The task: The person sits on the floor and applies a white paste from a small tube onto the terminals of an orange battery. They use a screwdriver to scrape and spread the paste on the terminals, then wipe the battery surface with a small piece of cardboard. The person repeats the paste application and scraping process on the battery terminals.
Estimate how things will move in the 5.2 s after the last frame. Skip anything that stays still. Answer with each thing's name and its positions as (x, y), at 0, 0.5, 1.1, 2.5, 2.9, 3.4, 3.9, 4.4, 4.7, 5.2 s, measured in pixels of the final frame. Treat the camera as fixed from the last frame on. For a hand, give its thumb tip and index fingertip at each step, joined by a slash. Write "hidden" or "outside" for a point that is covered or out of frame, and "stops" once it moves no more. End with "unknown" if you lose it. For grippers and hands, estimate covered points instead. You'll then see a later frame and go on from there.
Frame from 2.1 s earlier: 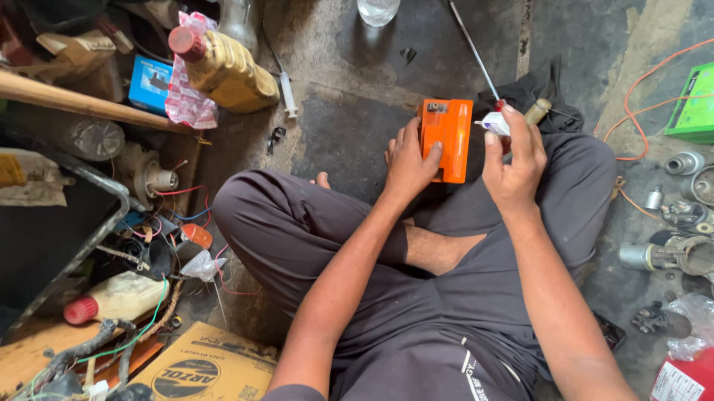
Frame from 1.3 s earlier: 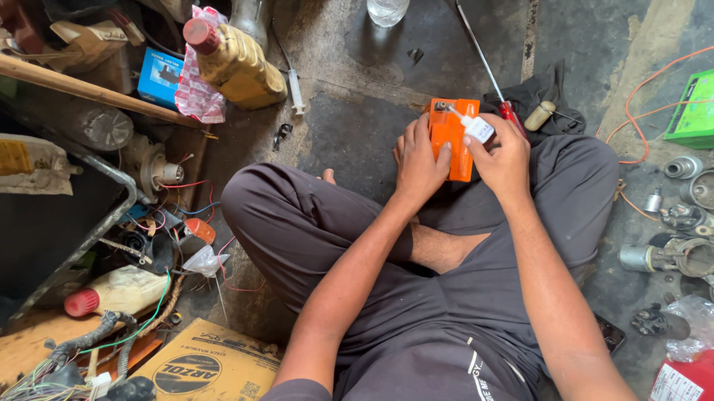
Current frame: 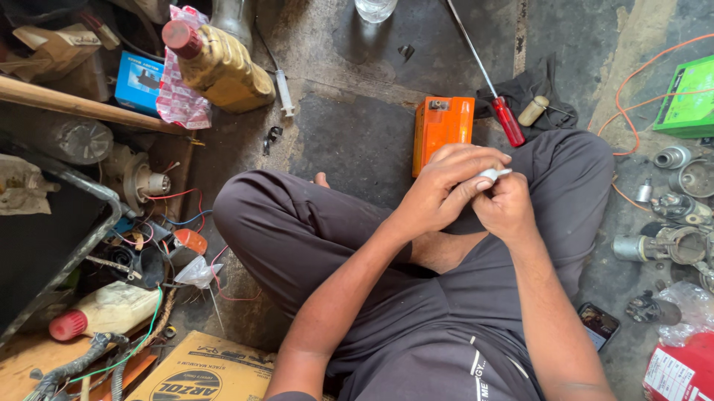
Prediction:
small white plastic glue bottle: (488, 176) (482, 169) (483, 171) (466, 170) (468, 167) (475, 167) (508, 128) (481, 70) (475, 74) (456, 70)
white pointed nozzle cap: (502, 173) (497, 164) (497, 162) (473, 168) (482, 163) (435, 126) (414, 116) (425, 120) (442, 116) (467, 136)
left hand: (489, 182)/(502, 167) (490, 177)/(496, 158) (488, 177)/(499, 159) (490, 188)/(478, 152) (485, 179)/(474, 160) (435, 131)/(443, 116) (405, 114)/(427, 111) (428, 120)/(435, 112) (447, 124)/(442, 108) (474, 147)/(466, 131)
right hand: (468, 180)/(472, 185) (467, 171)/(474, 163) (469, 168)/(473, 158) (453, 169)/(465, 162) (451, 171)/(463, 154) (451, 169)/(460, 156) (486, 132)/(495, 117) (463, 77)/(475, 60) (459, 84)/(470, 66) (486, 136)/(489, 121)

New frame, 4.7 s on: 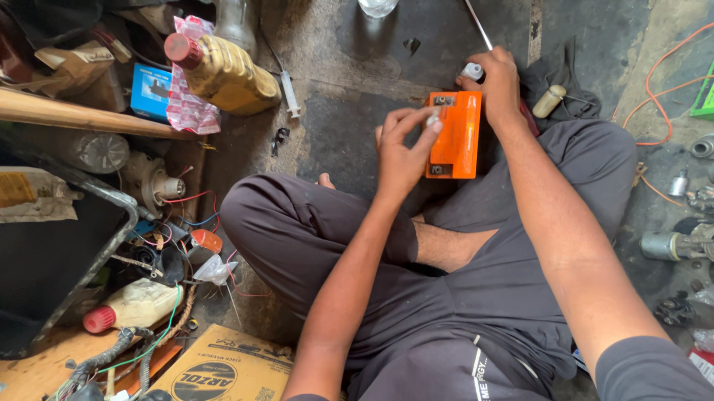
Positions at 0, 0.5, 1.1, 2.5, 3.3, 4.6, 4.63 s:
small white plastic glue bottle: (472, 72) (429, 68) stops
white pointed nozzle cap: (433, 119) (462, 138) (460, 138) (487, 135) (469, 186) (437, 141) (434, 138)
awl with beige handle: (549, 101) (549, 101) (549, 101) (549, 101) (536, 104) (590, 217) (586, 215)
left hand: (438, 127)/(433, 111) (468, 149)/(460, 132) (466, 146)/(460, 132) (443, 145)/(433, 118) (475, 194)/(466, 175) (423, 140)/(437, 131) (421, 139)/(435, 131)
right hand: (459, 81)/(469, 62) (479, 139)/(481, 124) (465, 140)/(468, 127) (489, 132)/(491, 129) (539, 99)/(566, 80) (545, 193)/(564, 191) (542, 192)/(558, 192)

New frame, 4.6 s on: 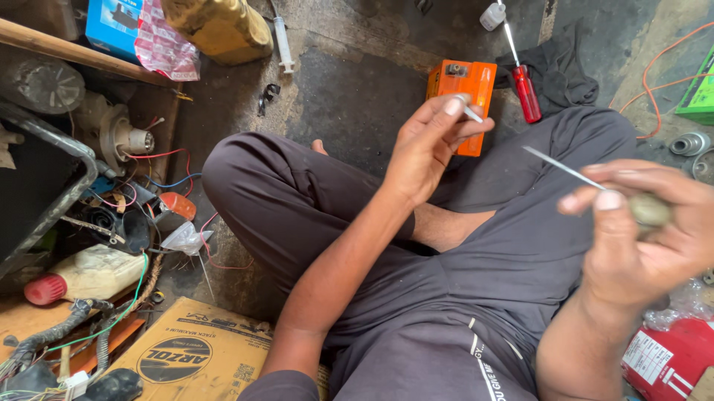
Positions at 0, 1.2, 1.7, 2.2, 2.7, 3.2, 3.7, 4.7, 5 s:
white pointed nozzle cap: (469, 109) (467, 103) (472, 123) (473, 125) (474, 129) (464, 122) (473, 108) (490, 121) (499, 145)
awl with beige handle: (647, 212) (513, 202) (505, 210) (492, 211) (484, 212) (488, 195) (491, 198) (488, 194) (511, 221)
left hand: (455, 108)/(469, 101) (456, 107)/(476, 97) (459, 104)/(482, 114) (462, 105)/(484, 114) (465, 108)/(486, 117) (452, 103)/(471, 106) (465, 113)/(491, 97) (487, 135)/(506, 107) (504, 154)/(519, 151)
right hand: (607, 183)/(622, 185) (497, 171)/(503, 152) (492, 175)/(496, 158) (488, 179)/(484, 162) (485, 179)/(480, 161) (480, 164)/(481, 147) (504, 165)/(486, 154) (505, 175)/(488, 164) (525, 187)/(508, 172)

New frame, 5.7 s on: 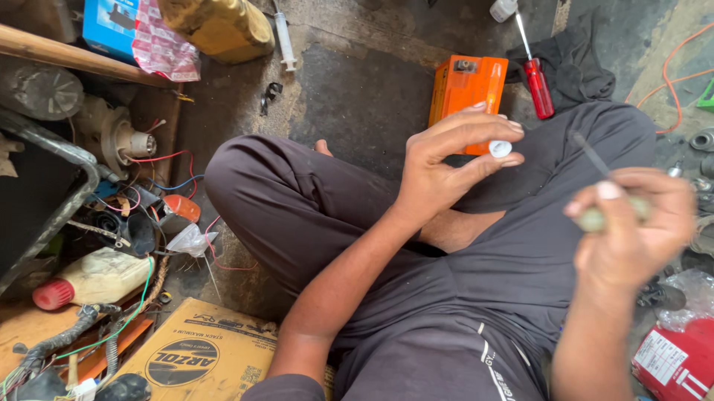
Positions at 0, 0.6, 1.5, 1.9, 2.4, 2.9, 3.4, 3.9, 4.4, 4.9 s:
white pointed nozzle cap: (500, 147) (503, 150) (507, 155) (509, 133) (499, 132) (492, 126) (487, 124) (496, 131) (495, 131) (490, 126)
awl with beige handle: (614, 214) (658, 261) (550, 208) (538, 201) (517, 199) (533, 189) (538, 191) (517, 182) (526, 172) (560, 191)
left hand: (508, 160)/(506, 140) (514, 167)/(512, 144) (512, 164)/(516, 137) (505, 147)/(512, 121) (486, 127)/(502, 117) (481, 123)/(493, 112) (473, 116)/(490, 109) (483, 126)/(496, 119) (484, 128)/(499, 118) (478, 118)/(498, 111)
right hand: (605, 185)/(619, 192) (601, 226)/(671, 219) (521, 173)/(562, 169) (520, 164)/(528, 166) (509, 169)/(513, 163) (514, 160)/(529, 159) (516, 161)/(541, 158) (502, 154)/(520, 147) (506, 147)/(528, 139) (532, 162)/(567, 153)

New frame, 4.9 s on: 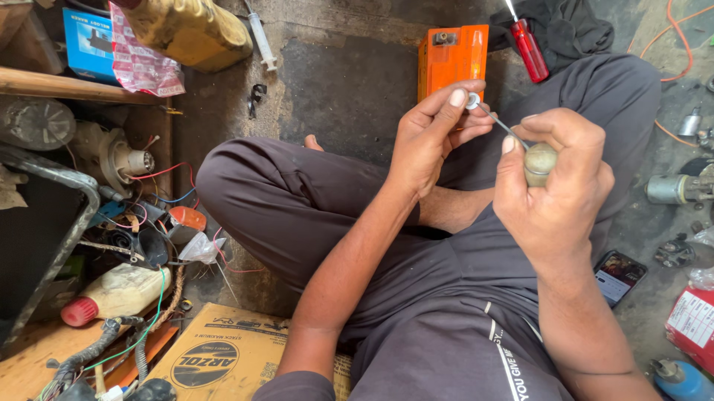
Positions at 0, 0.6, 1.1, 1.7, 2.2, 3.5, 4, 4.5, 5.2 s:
white pointed nozzle cap: (472, 100) (480, 107) (475, 104) (471, 97) (471, 105) (485, 121) stops
awl with beige handle: (540, 163) (499, 149) (528, 147) (519, 150) (497, 152) (479, 179) (479, 171) (501, 169) (480, 171)
left hand: (456, 93)/(480, 83) (468, 101)/(487, 95) (461, 98)/(484, 90) (455, 92)/(479, 79) (454, 94)/(475, 90) (477, 109)/(498, 110) (470, 101)/(492, 94) stops
right hand: (508, 134)/(541, 121) (485, 128)/(502, 111) (504, 127)/(530, 106) (495, 124)/(521, 109) (479, 124)/(494, 114) (500, 140)/(484, 143) (484, 140)/(483, 141) (484, 139)/(488, 140) (490, 136)/(485, 140)

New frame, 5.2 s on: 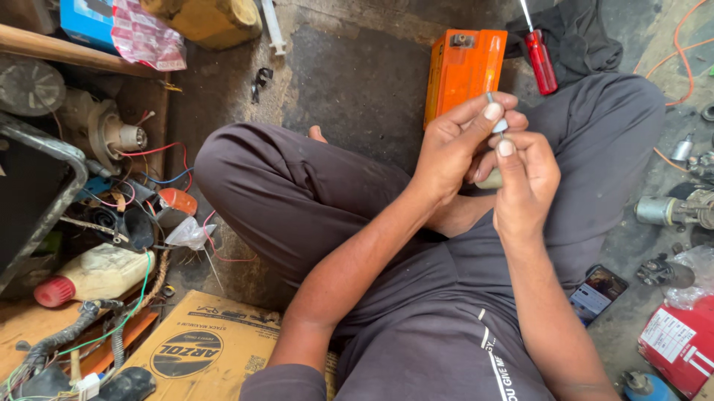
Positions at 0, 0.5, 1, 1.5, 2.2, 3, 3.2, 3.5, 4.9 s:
white pointed nozzle cap: (500, 124) (484, 111) (495, 128) (498, 122) (500, 127) (493, 117) (481, 109) (495, 126) (509, 119)
awl with beige handle: (491, 178) (488, 188) (514, 172) (495, 172) (519, 171) (512, 169) (508, 176) (509, 174) (555, 141)
left hand: (493, 111)/(511, 103) (476, 97)/(498, 91) (491, 114)/(508, 106) (491, 107)/(511, 101) (498, 113)/(516, 108) (485, 99)/(504, 89) (476, 93)/(494, 84) (493, 112)/(505, 105) (506, 127)/(506, 107)
right hand: (505, 144)/(498, 148) (501, 156)/(495, 158) (499, 142)/(498, 149) (499, 138)/(496, 141) (503, 141)/(500, 150) (494, 138)/(490, 144) (493, 144)/(491, 146) (495, 139)/(499, 141) (509, 129)/(520, 118)

